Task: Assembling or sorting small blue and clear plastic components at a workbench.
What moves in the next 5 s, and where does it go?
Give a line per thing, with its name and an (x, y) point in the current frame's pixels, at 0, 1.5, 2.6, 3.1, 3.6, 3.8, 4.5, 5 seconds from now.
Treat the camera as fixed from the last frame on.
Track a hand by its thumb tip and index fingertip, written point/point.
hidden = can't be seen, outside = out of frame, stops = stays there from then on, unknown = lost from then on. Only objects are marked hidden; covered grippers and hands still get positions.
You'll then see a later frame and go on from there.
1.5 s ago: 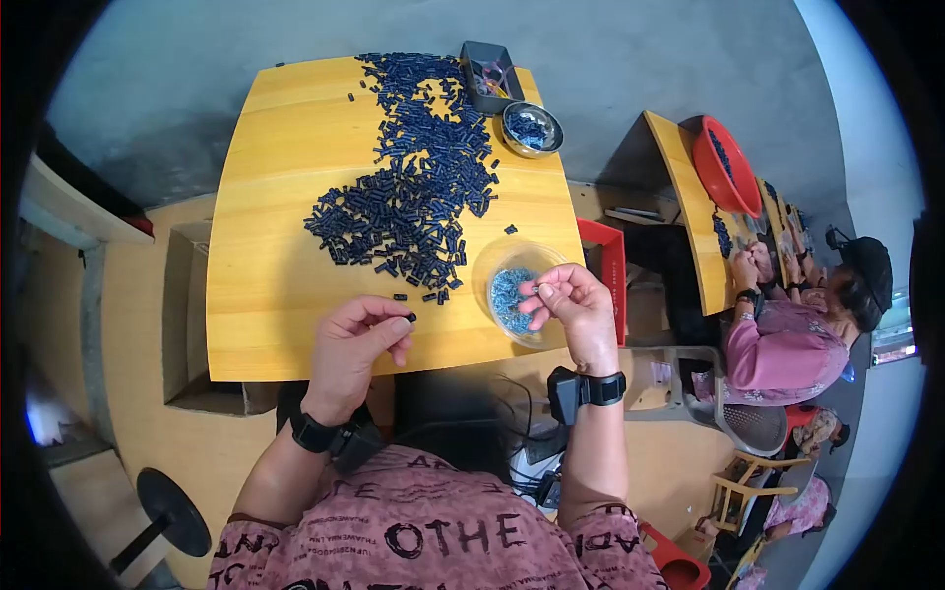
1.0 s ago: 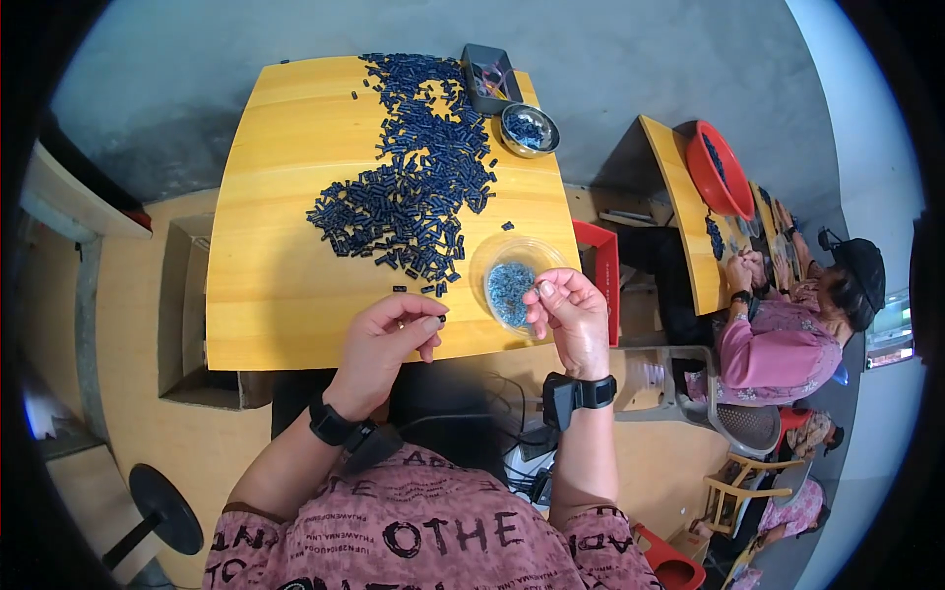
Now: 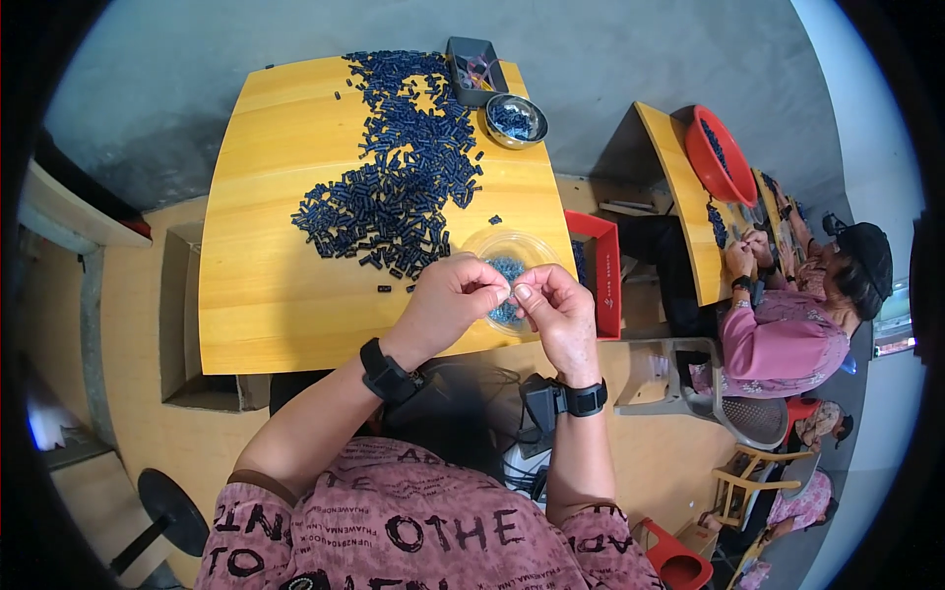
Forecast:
right hand: (519, 285)/(517, 282) (520, 292)/(523, 290) (519, 289)/(513, 293) (529, 280)/(523, 280) (525, 287)/(526, 282) (528, 287)/(528, 284) (536, 286)/(540, 281) (534, 286)/(541, 284)

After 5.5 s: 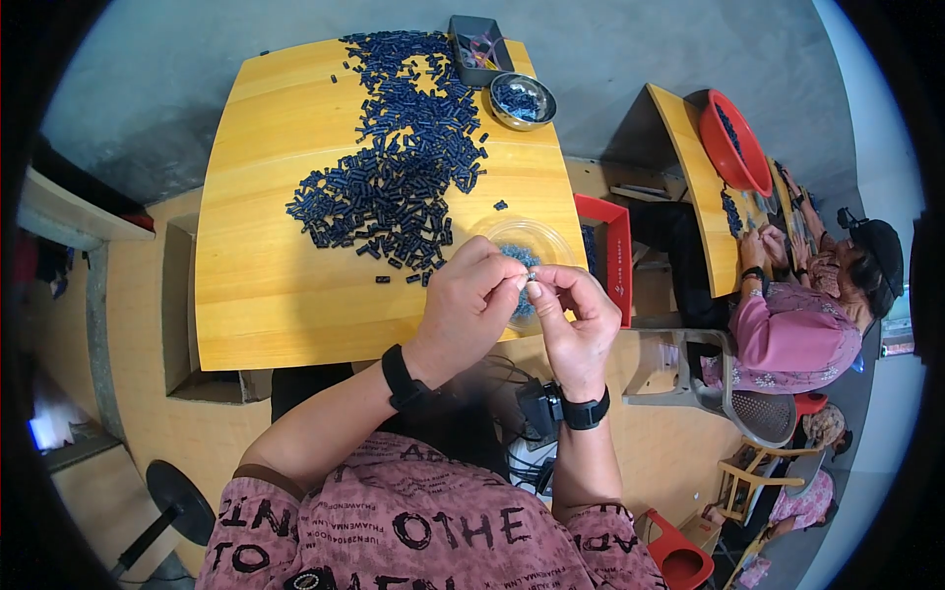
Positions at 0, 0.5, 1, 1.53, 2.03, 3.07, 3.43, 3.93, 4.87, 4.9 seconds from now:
right hand: (535, 283)/(540, 274) (537, 295)/(542, 285) (543, 290)/(554, 285) stops

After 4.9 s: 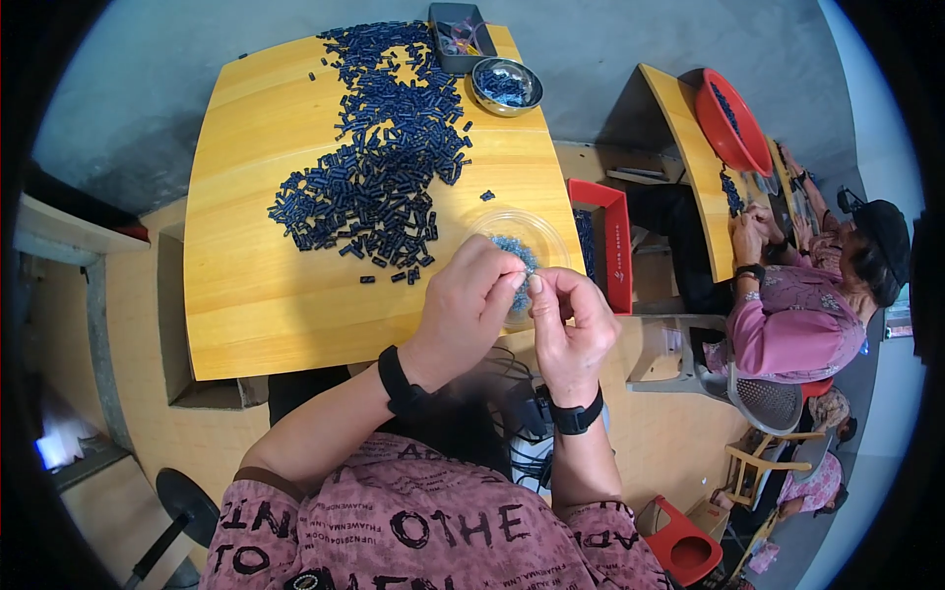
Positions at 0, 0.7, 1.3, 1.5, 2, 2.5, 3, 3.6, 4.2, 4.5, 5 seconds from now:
left hand: (514, 276)/(515, 268) (515, 276)/(518, 271) (518, 275)/(522, 270) (516, 273)/(519, 269) (520, 275)/(519, 269) (516, 275)/(515, 270) (516, 277)/(514, 274) (490, 262)/(495, 255) (454, 270)/(462, 255) (465, 282)/(470, 269) (465, 279)/(478, 266)
right hand: (535, 284)/(543, 280) (537, 283)/(546, 279) (531, 285)/(540, 277) (540, 277)/(549, 273) (537, 278)/(541, 276) (535, 279)/(539, 270) (536, 285)/(535, 276) (546, 270)/(551, 262) (499, 292)/(502, 285) (503, 282)/(504, 283) (523, 280)/(523, 272)

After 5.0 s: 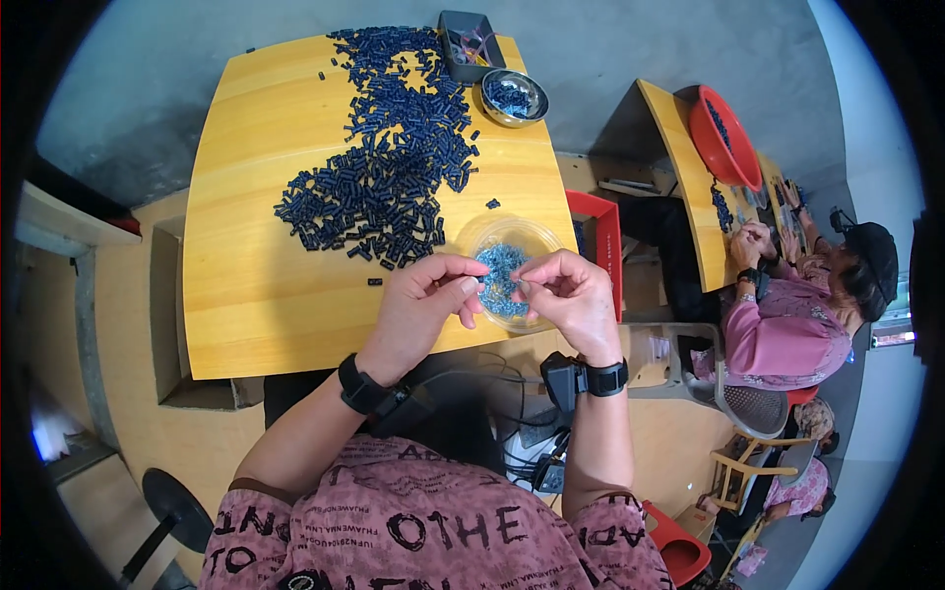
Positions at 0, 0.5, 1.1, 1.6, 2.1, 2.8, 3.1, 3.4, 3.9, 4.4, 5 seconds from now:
dark blue plastic shell: (481, 279) (464, 297) (435, 326) (417, 337) (404, 335) (361, 312) (345, 303) (331, 295) (333, 302) (336, 295) (357, 304)
dark blue plastic shell: hidden hidden hidden hidden hidden hidden hidden hidden hidden (388, 252) (377, 315)
left hand: (472, 284)/(485, 272) (451, 300)/(463, 288) (419, 324)/(432, 318) (404, 330)/(407, 329) (389, 328)/(394, 328) (370, 340)/(376, 340) (349, 319)/(357, 316) (322, 299)/(328, 289) (325, 303)/(330, 293) (325, 297)/(331, 285) (343, 303)/(348, 289)
right hand: (527, 286)/(527, 279) (517, 303)/(511, 283) (444, 336)/(442, 318) (429, 352)/(429, 334) (420, 340)/(412, 326) (388, 354)/(382, 348) (380, 319)/(376, 313) (390, 254)/(386, 246) (389, 252)/(389, 242) (390, 256)/(392, 252) (388, 324)/(383, 309)

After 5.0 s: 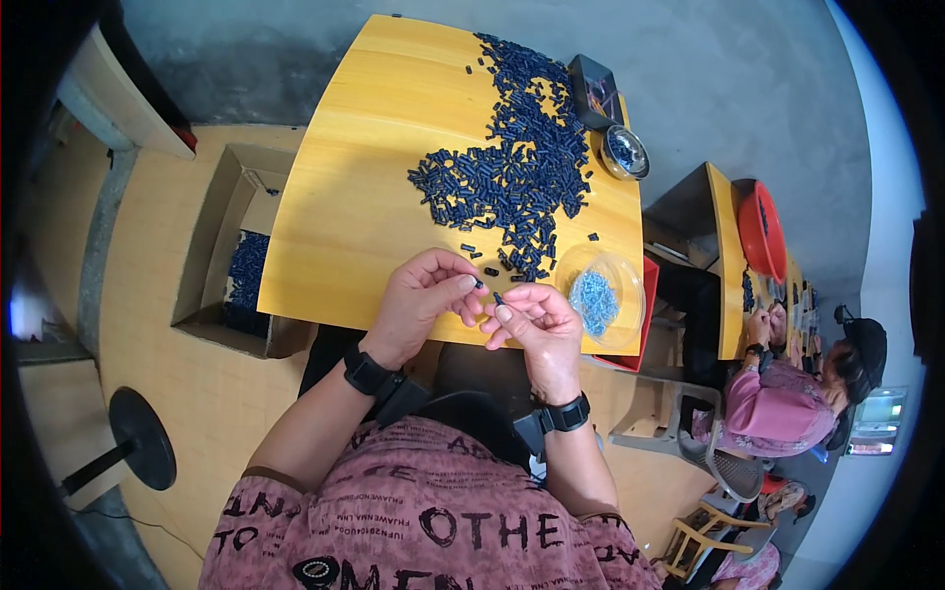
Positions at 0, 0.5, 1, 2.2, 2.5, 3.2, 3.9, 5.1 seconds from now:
dark blue plastic shell: (478, 285) (493, 307) (492, 315) (491, 322) (498, 329) (479, 315) (413, 291) hidden
dark blue plastic shell: (498, 299) (500, 321) (500, 328) (497, 333) (502, 339) (481, 324) (438, 292) hidden
left hand: (467, 279)/(473, 269) (483, 302)/(490, 293) (480, 310)/(488, 301) (483, 322)/(489, 309) (487, 327)/(494, 319) (468, 319)/(481, 305) (407, 283)/(405, 269) (425, 299)/(425, 262)
right hand: (505, 309)/(506, 295) (509, 329)/(508, 317) (511, 337)/(509, 327) (501, 342)/(506, 332) (505, 346)/(513, 339) (492, 328)/(495, 325) (449, 304)/(456, 291) (433, 294)/(439, 291)

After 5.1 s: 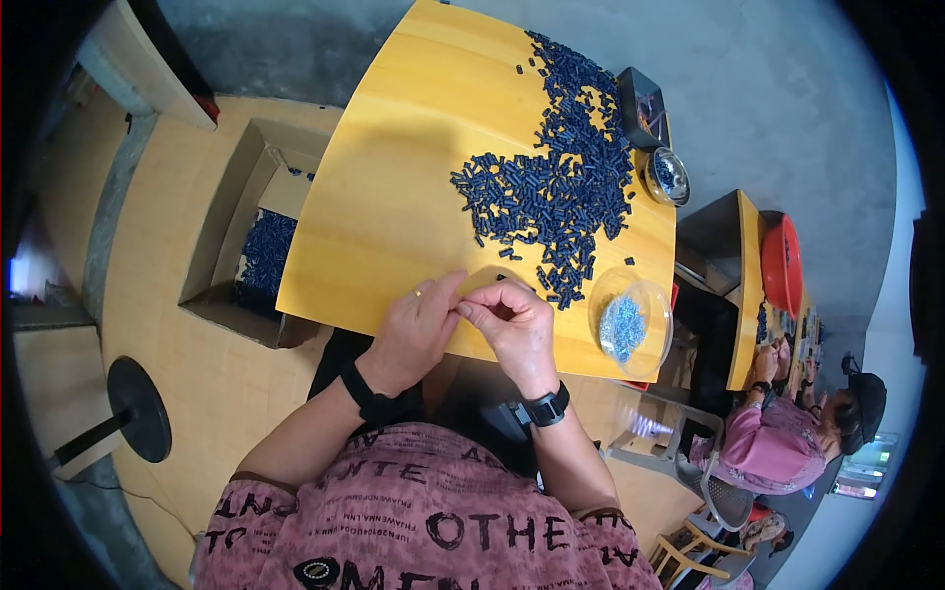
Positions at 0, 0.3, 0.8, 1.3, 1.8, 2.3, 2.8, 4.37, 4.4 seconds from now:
dark blue plastic shell: hidden hidden hidden hidden (497, 250) (530, 261) (495, 277) (507, 320) (507, 320)
left hand: (455, 311)/(461, 275) (455, 316)/(466, 284) (449, 305)/(452, 283) (275, 262)/(269, 242) (476, 262)/(482, 248) (527, 271)/(534, 252) (493, 283)/(499, 269) (505, 325)/(508, 310) (505, 325)/(509, 310)
right hand: (464, 306)/(470, 303) (460, 308)/(472, 309) (481, 289)/(484, 285) (509, 253)/(509, 248) (507, 255)/(511, 248) (533, 268)/(542, 257) (621, 334)/(625, 328) (627, 329)/(631, 329) (627, 329)/(632, 329)

